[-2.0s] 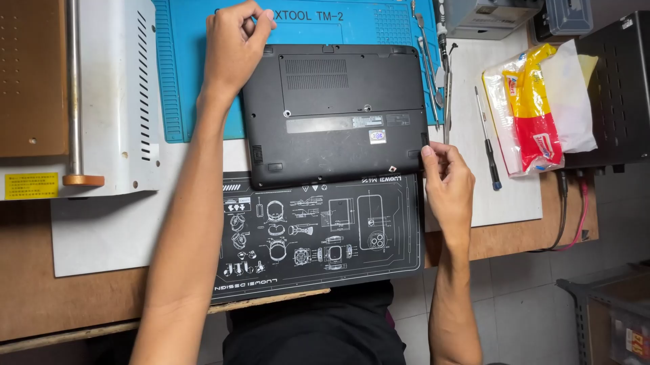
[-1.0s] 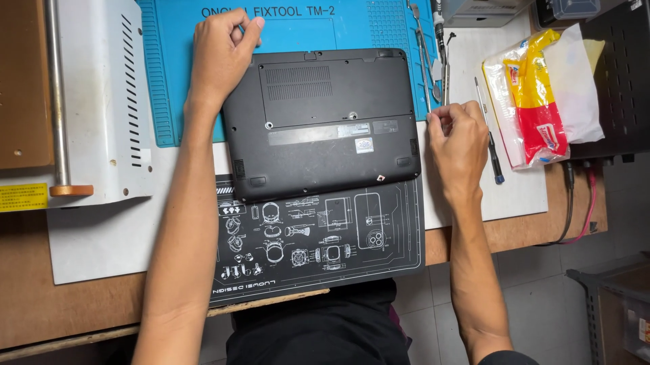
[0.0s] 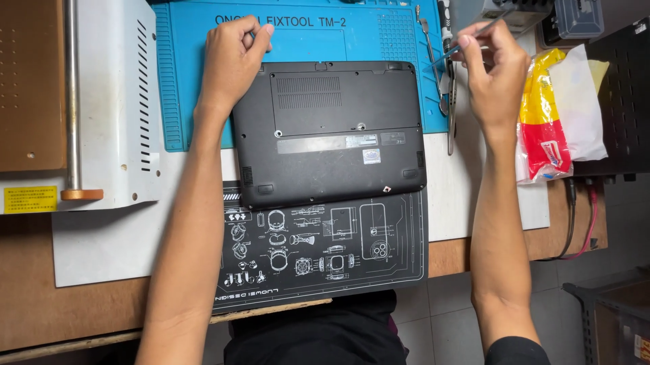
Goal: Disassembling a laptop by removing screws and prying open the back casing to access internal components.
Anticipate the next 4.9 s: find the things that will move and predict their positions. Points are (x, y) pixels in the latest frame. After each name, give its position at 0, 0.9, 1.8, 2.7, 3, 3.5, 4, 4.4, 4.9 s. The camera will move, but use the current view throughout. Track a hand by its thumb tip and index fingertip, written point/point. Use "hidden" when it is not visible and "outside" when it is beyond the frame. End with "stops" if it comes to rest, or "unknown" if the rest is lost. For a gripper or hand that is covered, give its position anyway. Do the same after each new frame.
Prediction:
metal pry spudger: (459, 48) (392, 35) (386, 34) (386, 29) (422, 33) (428, 43) stops
left hand: (271, 27)/(261, 57) (272, 27)/(259, 54) (350, 79)/(338, 67) (373, 82)/(342, 61) (373, 79)/(340, 63) stops
right hand: (466, 35)/(461, 36) (397, 4)/(395, 6) (380, 21)/(378, 23) (381, 20)/(377, 18) outside (439, 64)/(434, 49) (426, 74)/(422, 60) (411, 73)/(417, 62) (415, 73)/(414, 61)

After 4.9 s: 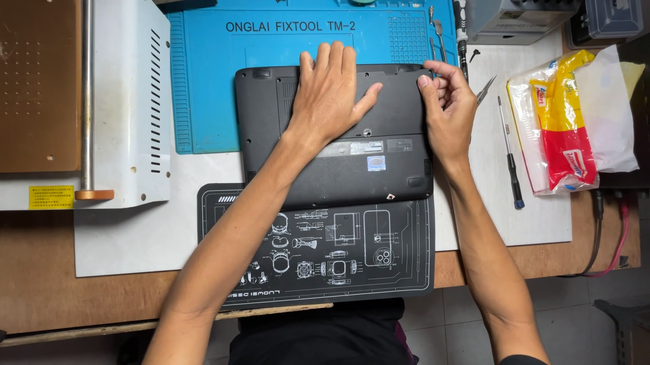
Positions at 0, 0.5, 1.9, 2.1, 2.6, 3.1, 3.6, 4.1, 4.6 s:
black laptop access panel: (386, 105) (369, 106) (361, 107) (361, 108) (359, 106) (373, 95) (370, 98) (379, 108) (365, 100)
left hand: (380, 83)/(346, 70) (380, 81)/(347, 67) (369, 75)/(333, 68) (369, 75)/(334, 65) (368, 73)/(332, 65) (366, 67)/(331, 70) (358, 65)/(333, 69) (377, 91)/(359, 78) (386, 87)/(364, 67)
right hand: (424, 78)/(424, 65) (436, 73)/(439, 51) (418, 84)/(424, 67) (416, 86)/(422, 69) (384, 109)/(418, 56) (438, 96)/(464, 31) (438, 85)/(455, 36) (395, 94)/(406, 65) (394, 93)/(423, 68)

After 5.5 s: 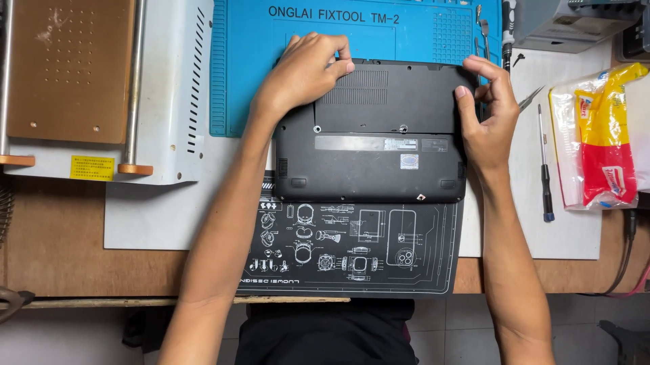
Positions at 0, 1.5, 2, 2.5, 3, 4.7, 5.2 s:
black laptop access panel: (391, 98) (392, 31) (415, 19) (460, 19) (438, 69) (439, 75) (418, 68)
dark metal tweezers: (528, 100) (528, 100) (528, 100) (528, 100) (528, 100) (528, 100) (512, 93)
left hand: (354, 66)/(342, 75) outside/(303, 27) outside/(350, 1) outside (388, 26)/(405, 39) (431, 21)/outside unknown
right hand: (463, 86)/(467, 65) (511, 122)/(483, 75) (501, 97)/(530, 65) (577, 105)/(496, 61) (506, 120)/(452, 87) (529, 76)/(541, 81) (507, 96)/(512, 112)

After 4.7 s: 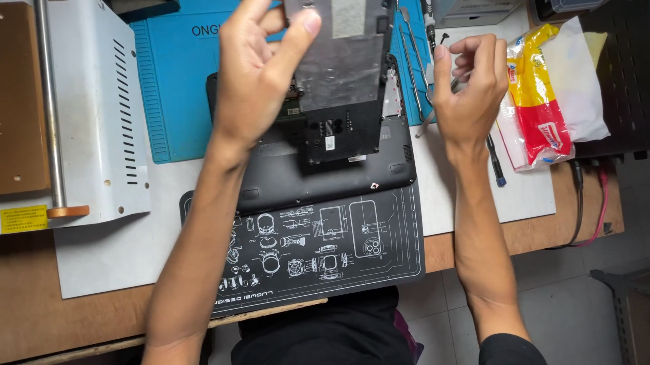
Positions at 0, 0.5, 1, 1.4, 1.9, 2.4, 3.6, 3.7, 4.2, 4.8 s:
black laptop access panel: (340, 69) (318, 66) (295, 63) (302, 65) (298, 68) (293, 66) stops
dark metal tweezers: (428, 121) (442, 73) (437, 54) (417, 50) (421, 71) stops
gray triangular pry pick: (431, 73) (431, 73) (431, 73) (437, 68) (443, 62) (449, 56) (449, 40) (451, 37) hidden hidden
right hand: (443, 55)/(455, 57) (438, 76)/(447, 90) (440, 64)/(443, 54) (430, 66)/(436, 38) (432, 64)/(443, 47) (459, 53)/(461, 46) (434, 49)/(448, 39) (435, 45)/(446, 33) (430, 48)/(433, 39) (434, 52)/(435, 42)

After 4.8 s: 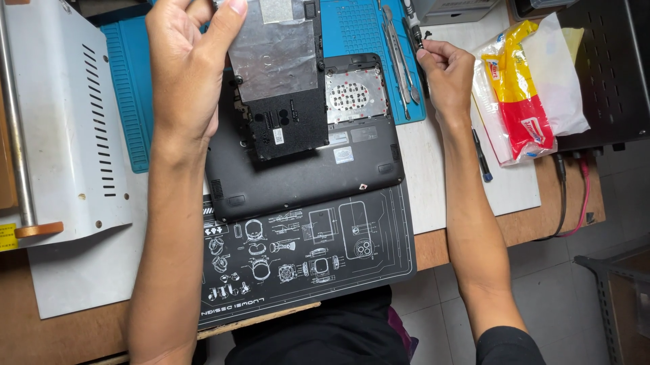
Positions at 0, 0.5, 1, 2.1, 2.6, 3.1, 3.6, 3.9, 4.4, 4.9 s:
black laptop access panel: (278, 67) (277, 68) (271, 66) (250, 63) (255, 67) (251, 66) (249, 65) (247, 59) (245, 61) (256, 63)
black and silver screwdriver: (414, 25) (402, 26) (405, 26) (406, 10) stops
gray tool organizer box: (459, 10) (459, 10) (459, 10) (459, 10) (459, 10) (459, 10) (459, 10) (460, 5) (467, 2) outside
left hand: outside outside outside outside outside outside outside/(199, 3) outside outside outside
right hand: (420, 50)/(420, 40) (408, 47)/(413, 29) (415, 52)/(416, 38) (411, 27)/(414, 21) (418, 30)/(413, 11) (419, 64)/(416, 52) (421, 57)/(422, 42) (436, 19)/(504, 1) outside (434, 4)/outside

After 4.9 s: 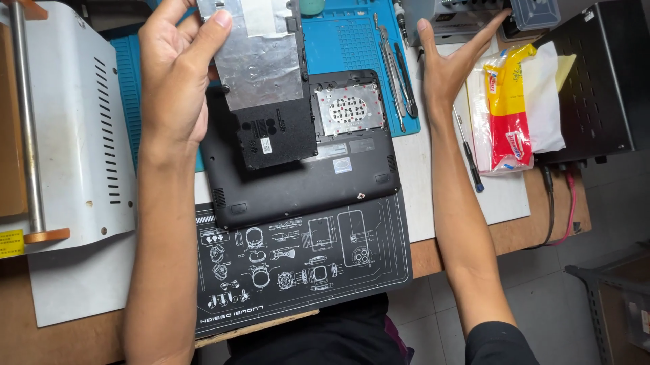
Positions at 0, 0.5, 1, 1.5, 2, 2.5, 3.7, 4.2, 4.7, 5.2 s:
black laptop access panel: (264, 79) (269, 79) (298, 91) (309, 87) (313, 95) (317, 98) (469, 156) (491, 135) (493, 124) (481, 125)
black screwdriver with blue cap: (467, 147) (467, 147) (469, 163) (465, 167) (465, 167) (465, 167) (508, 185) (529, 164) (526, 145) (441, 162)
red and yellow tissue pack: (510, 107) (510, 107) (510, 107) (508, 123) (624, 110) outside outside outside outside hidden
gray tool organizer box: (457, 20) (444, 35) stops
left hand: (228, 15)/outside (231, 9)/(231, 0) (279, 35)/(279, 29) (301, 46)/(296, 42) (306, 52)/(302, 48) (311, 57)/(306, 52) (445, 148)/(442, 134) (469, 146)/(460, 126) (458, 194)/(472, 179) (211, 63)/(216, 55)
right hand: (428, 25)/(505, 15) (454, 126)/(463, 111) (465, 155)/(466, 142) (521, 161)/(537, 170) outside outside (463, 209)/(507, 214) (478, 177)/(521, 189) (475, 166)/(512, 176) (441, 166)/(444, 160)

